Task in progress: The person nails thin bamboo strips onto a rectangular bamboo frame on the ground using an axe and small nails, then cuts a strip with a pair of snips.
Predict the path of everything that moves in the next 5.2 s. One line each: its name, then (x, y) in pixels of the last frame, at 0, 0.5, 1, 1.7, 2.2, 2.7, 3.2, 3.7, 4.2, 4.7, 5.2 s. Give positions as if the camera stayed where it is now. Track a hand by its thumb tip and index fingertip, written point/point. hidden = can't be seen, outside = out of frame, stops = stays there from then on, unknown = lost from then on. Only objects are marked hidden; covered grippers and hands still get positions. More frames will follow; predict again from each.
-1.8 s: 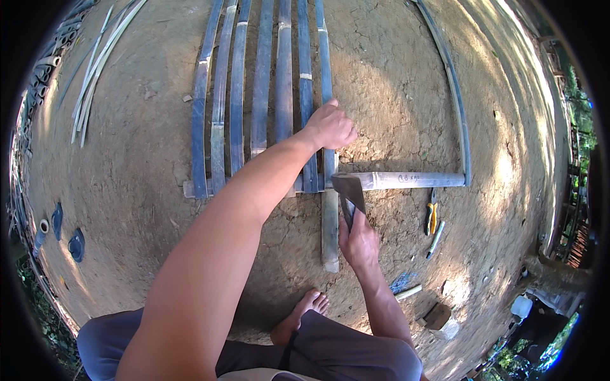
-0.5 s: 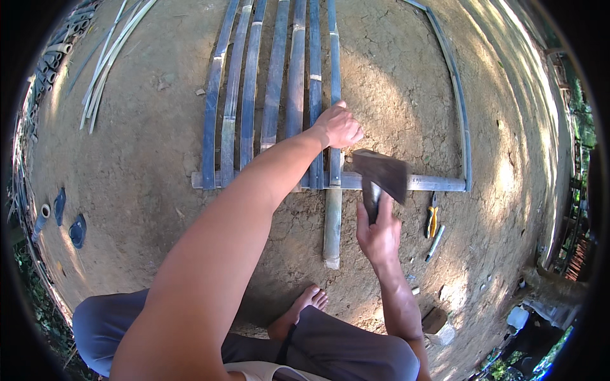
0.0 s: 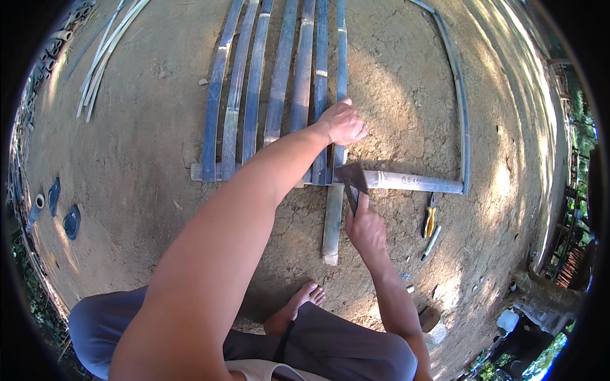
axe with dark handle: (353, 189) (381, 232) (388, 234) (388, 239) stops
rectangular slatted bamboo frame: (341, 55) (341, 55) (341, 55) (353, 63) (375, 51) (338, 59) stops
short split bamboo piece: (334, 213) (334, 213) (334, 213) (337, 190) (349, 203) (355, 201) stops
left hand: (365, 128)/(343, 135) (354, 152)/(347, 136) (297, 178)/(321, 154) (309, 169)/(334, 143) (311, 144)/(345, 116) (282, 188)/(306, 162) (268, 119)/(261, 105) (285, 90)/(270, 62) (284, 90)/(270, 62) (283, 85)/(269, 60) (314, 88)/(313, 69)
right hand: (353, 207)/(369, 189) (370, 237)/(375, 237) (370, 248)/(392, 236) (325, 227)/(342, 204) (348, 231)/(358, 217) (373, 229)/(381, 213) (299, 119)/(309, 105) (286, 114)/(309, 93) (283, 114)/(304, 92) (311, 108)/(327, 94) (329, 109)/(342, 99)

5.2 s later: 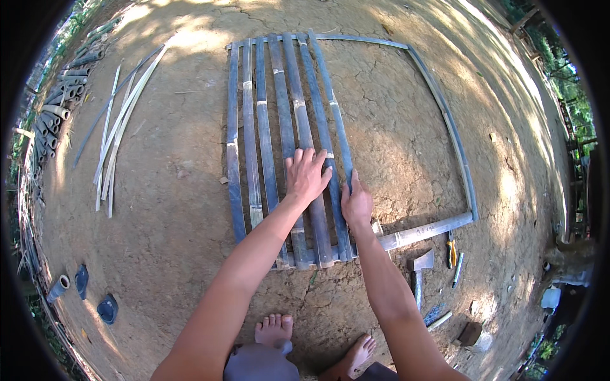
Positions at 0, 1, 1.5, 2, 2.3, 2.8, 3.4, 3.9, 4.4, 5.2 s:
short split bamboo piece: (384, 248) (384, 248) (384, 248) (381, 264) (377, 267) (380, 265) (391, 270) (390, 278) stops
long thin bamboo strip: (124, 116) (124, 116) (124, 116) (124, 116) (124, 116) (124, 116) (124, 116) (125, 124) (133, 137) (385, 126)
left hand: (329, 169)/(324, 151) (319, 204)/(310, 172) (328, 238)/(328, 204) (299, 259)/(300, 238) (299, 260)/(301, 241) (304, 261)/(301, 241) (261, 250)/(259, 225) (120, 193)/(108, 190) (130, 195)/(142, 200) (249, 255)/(238, 241)
right hand: (346, 185)/(355, 171) (395, 227)/(408, 204) (406, 313)/(414, 294) (379, 301)/(392, 277) (369, 306)/(385, 283) (373, 297)/(389, 270) (396, 304)/(408, 279) (447, 338)/(457, 324) (442, 308)/(447, 289) (380, 200)/(383, 194)

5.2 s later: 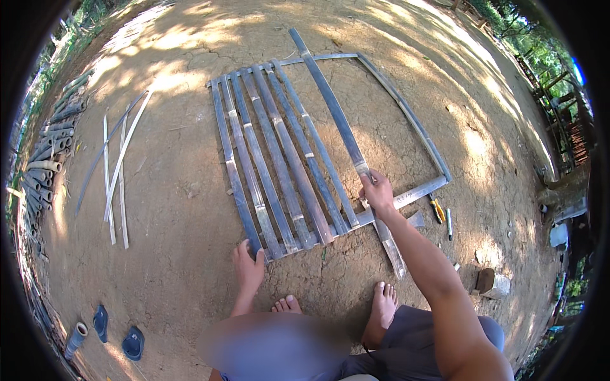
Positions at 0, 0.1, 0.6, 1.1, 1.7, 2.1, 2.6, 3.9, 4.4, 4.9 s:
long thin bamboo strip: (341, 122) (336, 125) (322, 139) (325, 150) (322, 148) (318, 144) stops
left hand: (256, 253)/(243, 244) (251, 254)/(236, 245) (246, 275)/(234, 261) (305, 245)/(307, 227) (349, 234)/(335, 211) stops
right hand: (351, 176)/(353, 173) (359, 175)/(359, 174) (337, 176)/(340, 174) (352, 198)/(348, 180) (343, 203)/(339, 186) stops

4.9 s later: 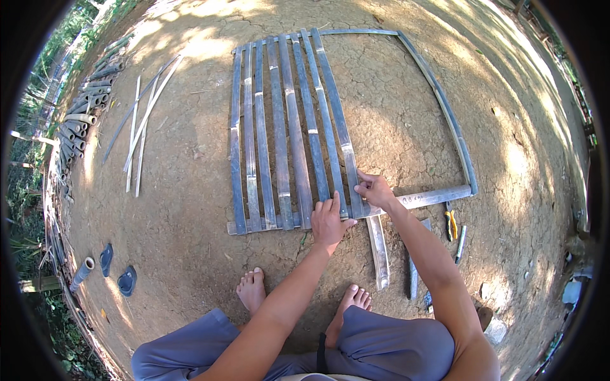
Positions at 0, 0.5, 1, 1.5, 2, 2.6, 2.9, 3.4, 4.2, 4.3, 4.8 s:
long thin bamboo strip: (340, 120) (341, 123) (340, 125) (339, 129) (341, 126) (338, 124) (353, 124) (342, 129) stops
small nail: hidden hidden hidden hidden hidden hidden hidden hidden (450, 285) (456, 267) (367, 223)
left hand: (353, 224)/(335, 193) (353, 226)/(335, 193) (354, 224)/(333, 192) (352, 224)/(331, 192) (351, 222)/(339, 196) (355, 222)/(345, 202) (363, 222)/(356, 201) (336, 222)/(326, 194) (342, 207)/(340, 194) (356, 223)/(357, 212) (363, 227)/(365, 218)
right hand: (354, 188)/(356, 171) (354, 188)/(355, 169) (352, 189)/(353, 168) (349, 189)/(352, 172) (355, 200)/(359, 180) (355, 203)/(356, 181) (364, 201)/(367, 182) (449, 233)/(452, 229) (447, 286)/(449, 284) (452, 268)/(455, 266) (371, 227)/(375, 217)

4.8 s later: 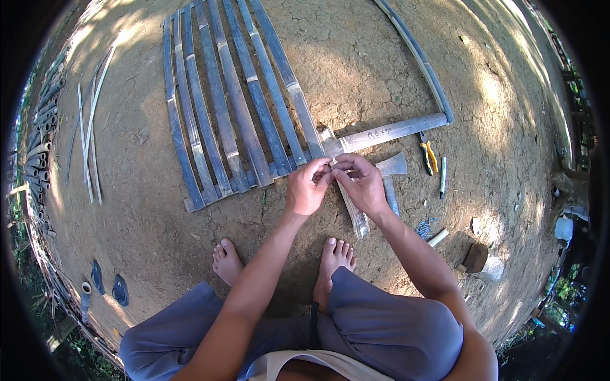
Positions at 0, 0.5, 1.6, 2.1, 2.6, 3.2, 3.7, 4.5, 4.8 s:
axe with dark handle: (390, 189) (393, 193) (341, 161) (345, 154) (363, 168) (357, 161) (370, 150) (394, 167) (399, 194)
long thin bamboo strip: (287, 72) (287, 72) (287, 72) (287, 72) (282, 61) (284, 63) (283, 61) (286, 62) (286, 66)
small nail: (332, 167) (316, 149) (316, 149) (320, 149) hidden hidden hidden hidden hidden
left hand: (328, 172)/(329, 161) (314, 148)/(313, 143) (318, 152)/(309, 132) (320, 153)/(308, 127) (324, 94)/(320, 90) (329, 102)/(320, 111) (328, 104)/(321, 112) (329, 97)/(327, 102) (318, 102)/(323, 105)
right hand: (337, 171)/(340, 158) (389, 184)/(393, 171) (347, 181)/(353, 154) (350, 174)/(355, 150) (360, 188)/(368, 162) (352, 179)/(362, 155) (350, 165)/(361, 143) (381, 184)/(391, 181) (388, 199)/(391, 204)

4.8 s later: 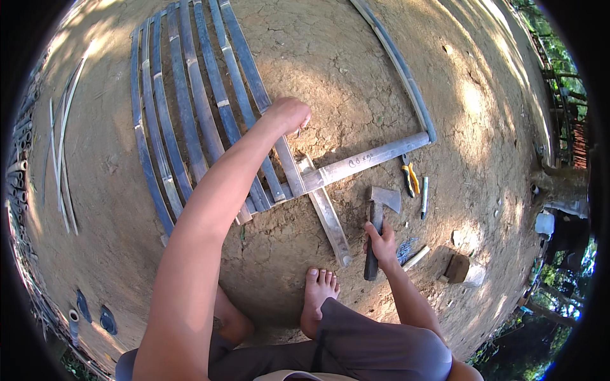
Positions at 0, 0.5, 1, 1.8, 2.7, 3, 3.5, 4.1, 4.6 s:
axe with dark handle: (377, 219) (371, 223) (371, 223) (372, 225) (343, 206) (305, 203) (327, 199) (387, 227) (387, 227)
short split bamboo piece: (326, 211) (326, 211) (320, 210) (323, 213) (323, 213) (323, 213) (323, 213) (339, 205) (317, 211)
left hand: (292, 125)/(297, 128) (295, 124)/(298, 126) (288, 218)/(290, 214) (289, 178)/(286, 174) (294, 182)/(288, 173) (293, 183)/(284, 168) (296, 182)/(287, 168) (296, 187)/(302, 157) (292, 198)/(293, 163)
right hand: (366, 224)/(369, 228) (344, 216)/(353, 203) (313, 216)/(328, 188) (358, 215)/(377, 201) (335, 213)/(344, 197) (317, 210)/(326, 190) (338, 201)/(349, 187) (327, 221)/(346, 193) (312, 226)/(326, 197)

